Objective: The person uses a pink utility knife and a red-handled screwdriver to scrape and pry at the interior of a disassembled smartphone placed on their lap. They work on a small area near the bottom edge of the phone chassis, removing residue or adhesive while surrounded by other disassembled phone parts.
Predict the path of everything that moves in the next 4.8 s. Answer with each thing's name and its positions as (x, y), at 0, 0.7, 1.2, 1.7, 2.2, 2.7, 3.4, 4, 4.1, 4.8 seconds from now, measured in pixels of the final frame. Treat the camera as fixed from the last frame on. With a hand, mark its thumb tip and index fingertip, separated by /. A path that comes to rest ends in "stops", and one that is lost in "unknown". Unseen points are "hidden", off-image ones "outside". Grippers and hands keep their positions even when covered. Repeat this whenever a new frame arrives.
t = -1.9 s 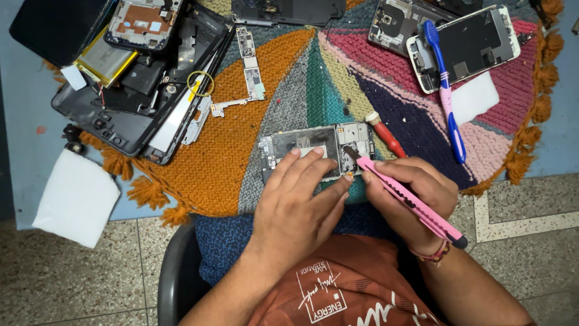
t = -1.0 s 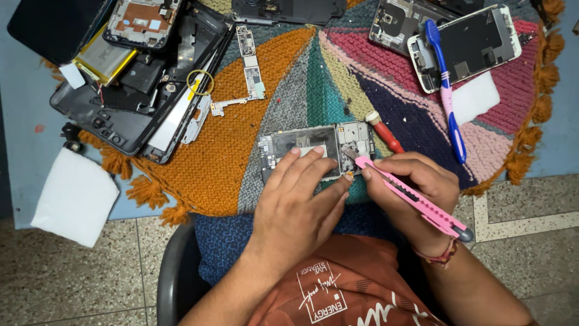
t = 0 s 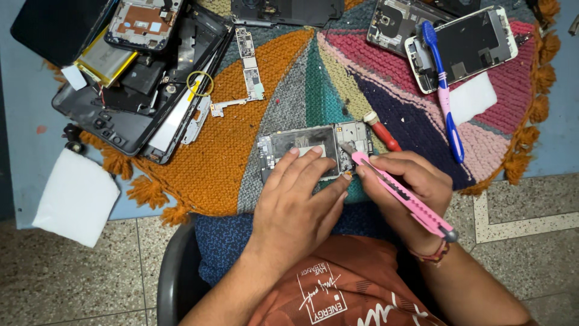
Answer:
pink utility knife: (402, 195) (405, 200) (423, 200) (394, 209) (399, 212) (392, 214) (401, 208) (405, 209) (407, 210) (413, 209)
right hand: (360, 173)/(375, 162) (364, 175)/(376, 167) (380, 174)/(392, 166) (364, 193)/(367, 182) (363, 194)/(367, 185) (359, 196)/(361, 189) (367, 185)/(375, 178) (367, 185)/(376, 176) (368, 184)/(379, 175) (374, 181)/(385, 175)

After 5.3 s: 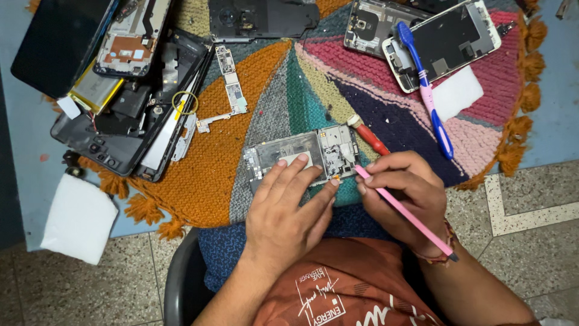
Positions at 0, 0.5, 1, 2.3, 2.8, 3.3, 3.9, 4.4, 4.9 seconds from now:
pink utility knife: (403, 211) (424, 209) (428, 209) (426, 215) (416, 226) (398, 237) (407, 231) (413, 220) (409, 217)
open silver smartphone chassis: (301, 158) (302, 159) (302, 158) (307, 161) (311, 154) (309, 145) stops
left hand: (329, 204)/(334, 184) (330, 205)/(336, 185) (330, 202)/(335, 184) (327, 224)/(325, 201) (319, 212)/(315, 185) (313, 203)/(320, 173) (314, 205)/(320, 181) stops
right hand: (360, 187)/(369, 180) (372, 187)/(381, 183) (375, 191)/(389, 180) (373, 199)/(387, 189) (363, 209)/(377, 198) (346, 226)/(360, 211) (354, 220)/(367, 205) (361, 208)/(373, 198) (359, 203)/(367, 193)

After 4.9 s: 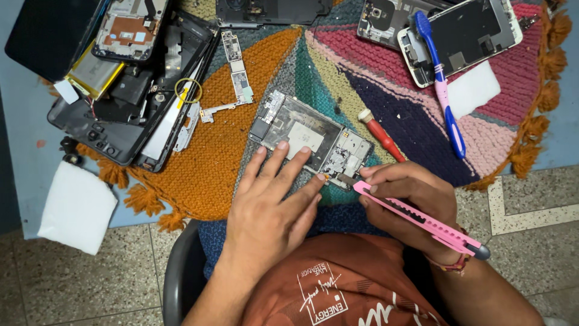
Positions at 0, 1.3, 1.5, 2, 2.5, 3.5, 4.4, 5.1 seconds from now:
pink utility knife: (416, 217) (415, 210) (418, 203) (421, 195) (407, 218) (411, 203) (406, 203) (409, 210)
open silver smartphone chassis: (310, 139) (310, 139) (310, 139) (310, 138) (309, 141) (315, 133) (319, 132) (322, 133)
left hand: (316, 201)/(322, 179) (315, 200)/(322, 179) (316, 200)/(321, 179) (316, 200)/(322, 178) (307, 188)/(303, 167) (334, 197)/(303, 158) stops
right hand: (364, 201)/(373, 191) (360, 196)/(369, 186) (364, 194)/(370, 184) (366, 193)/(369, 183) (355, 207)/(362, 194) (359, 196)/(362, 186) (355, 197)/(358, 186) (360, 202)/(363, 192)

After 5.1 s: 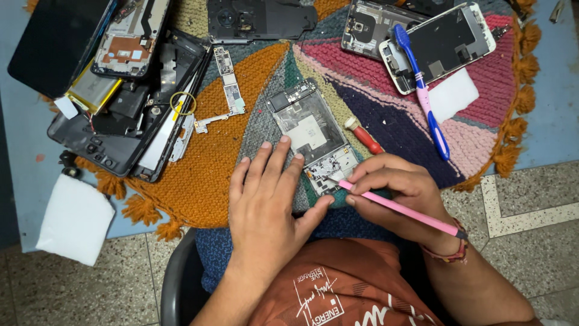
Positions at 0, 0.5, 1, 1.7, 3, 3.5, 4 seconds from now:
pink utility knife: (398, 208) (398, 208) (401, 207) (399, 209) (456, 99) (411, 117) (396, 116)
left hand: (327, 199)/(298, 158) (327, 200)/(297, 158) (328, 199)/(298, 158) (329, 200)/(301, 156) (331, 200)/(303, 156) (330, 200)/(308, 156) (326, 201)/(316, 164)
right hand: (352, 203)/(353, 193) (350, 200)/(353, 190) (351, 201)/(354, 190) (350, 200)/(352, 188) (431, 132)/(430, 113) (399, 146)/(407, 127) (396, 142)/(408, 122)

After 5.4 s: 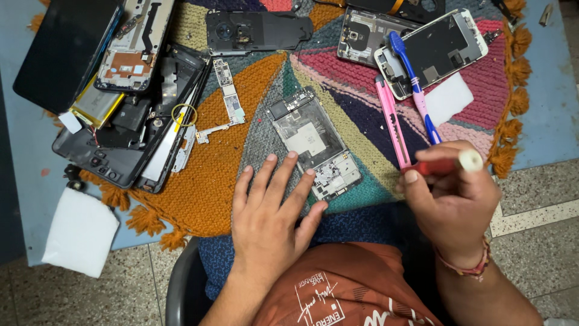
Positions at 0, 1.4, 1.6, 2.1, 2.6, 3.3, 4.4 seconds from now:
red-handled screwdriver: (434, 168) (370, 213) (368, 213) (368, 215) (363, 215) (367, 211) (364, 209)
right hand: (410, 168)/(425, 156) (352, 210)/(366, 207) (350, 212)/(364, 208) (348, 213)/(365, 211) (346, 212)/(360, 211) (347, 207)/(361, 203) (346, 208)/(360, 204)

